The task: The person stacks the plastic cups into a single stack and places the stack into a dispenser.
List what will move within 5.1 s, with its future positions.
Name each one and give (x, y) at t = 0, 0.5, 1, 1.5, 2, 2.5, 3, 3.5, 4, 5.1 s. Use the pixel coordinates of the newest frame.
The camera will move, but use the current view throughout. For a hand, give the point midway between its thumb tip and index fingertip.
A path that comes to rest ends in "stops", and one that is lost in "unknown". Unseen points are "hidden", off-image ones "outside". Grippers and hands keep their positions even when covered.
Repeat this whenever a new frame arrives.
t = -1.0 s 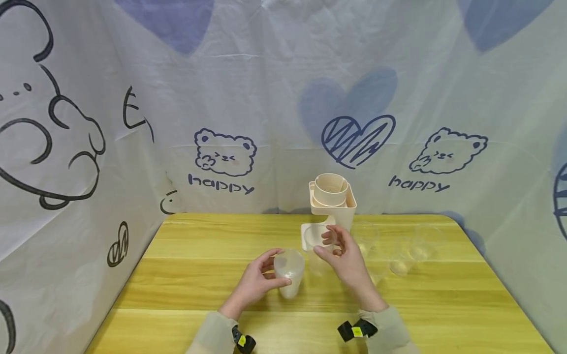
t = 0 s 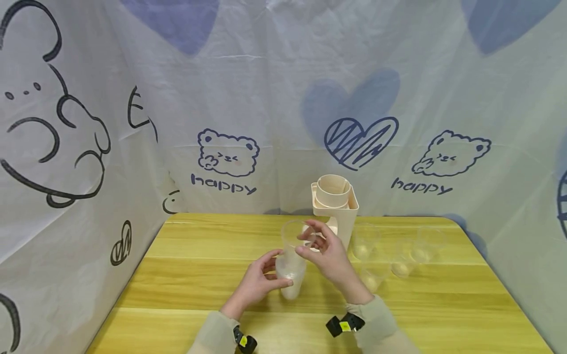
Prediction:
clear plastic cup: (296, 245) (292, 251) (291, 259) (291, 265) (291, 269) (290, 270) (291, 271) hidden hidden hidden
right hand: (298, 232) (296, 238) (294, 244) (293, 251) (294, 255) (293, 255) (295, 255) (301, 255) (327, 248) (366, 249)

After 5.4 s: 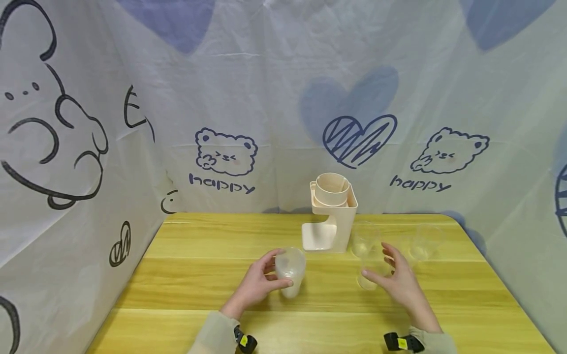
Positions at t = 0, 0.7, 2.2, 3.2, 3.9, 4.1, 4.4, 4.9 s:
clear plastic cup: (372, 270) (373, 271) (372, 270) (363, 264) (348, 246) (340, 242) (328, 238) (313, 241)
right hand: (366, 251) (367, 255) (367, 254) (360, 247) (345, 235) (339, 231) (331, 229) (317, 231)

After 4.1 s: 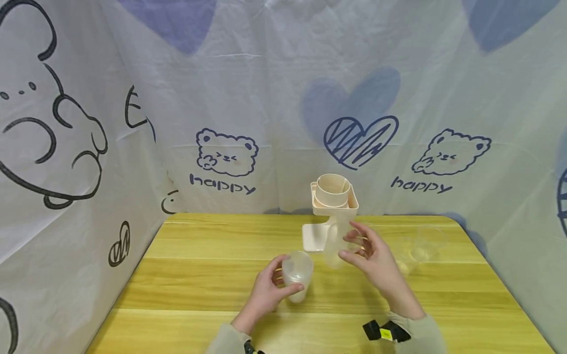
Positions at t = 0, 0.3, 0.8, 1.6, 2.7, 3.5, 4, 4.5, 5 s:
clear plastic cup: (341, 244) (329, 240) (314, 242) (303, 254) (298, 269) (299, 272) (299, 274) (299, 274) hidden
right hand: (340, 232) (331, 230) (318, 232) (305, 241) (300, 254) (300, 257) (300, 257) (302, 258) (318, 251)

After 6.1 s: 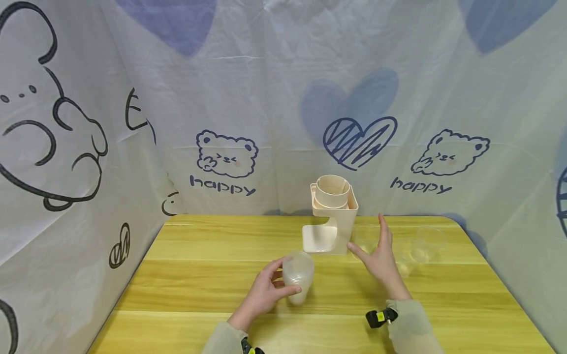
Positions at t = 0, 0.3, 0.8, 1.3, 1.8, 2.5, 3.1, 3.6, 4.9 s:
clear plastic cup: (365, 243) (365, 243) (365, 243) (365, 243) (365, 243) (365, 243) (362, 246) (351, 246) (322, 243)
right hand: (359, 226) (361, 225) (364, 226) (361, 229) (361, 229) (362, 229) (361, 229) (352, 231) (326, 230)

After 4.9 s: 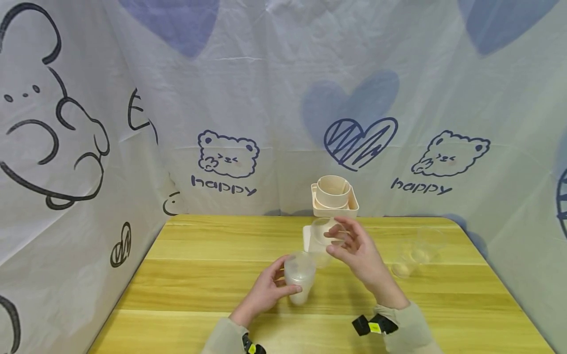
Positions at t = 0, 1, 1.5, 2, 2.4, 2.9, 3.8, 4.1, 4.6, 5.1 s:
clear plastic cup: (323, 243) (303, 251) (302, 258) (300, 264) (300, 268) (300, 272) (300, 274) hidden hidden hidden
right hand: (326, 230) (307, 237) (303, 243) (302, 248) (302, 252) (302, 256) (303, 258) (312, 254) (347, 243) (394, 232)

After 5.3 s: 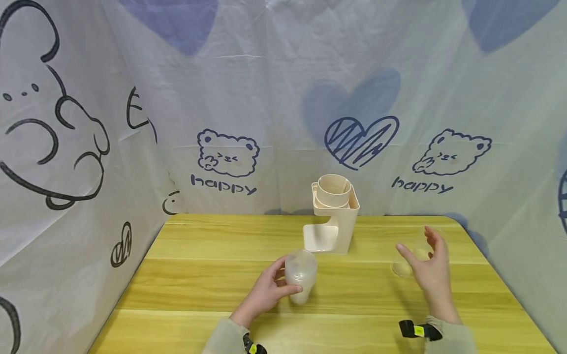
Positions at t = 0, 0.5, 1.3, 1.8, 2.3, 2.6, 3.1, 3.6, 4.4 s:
clear plastic cup: (406, 260) (406, 260) (406, 259) (405, 259) (401, 259) (398, 259) (385, 257) (372, 253) (352, 248)

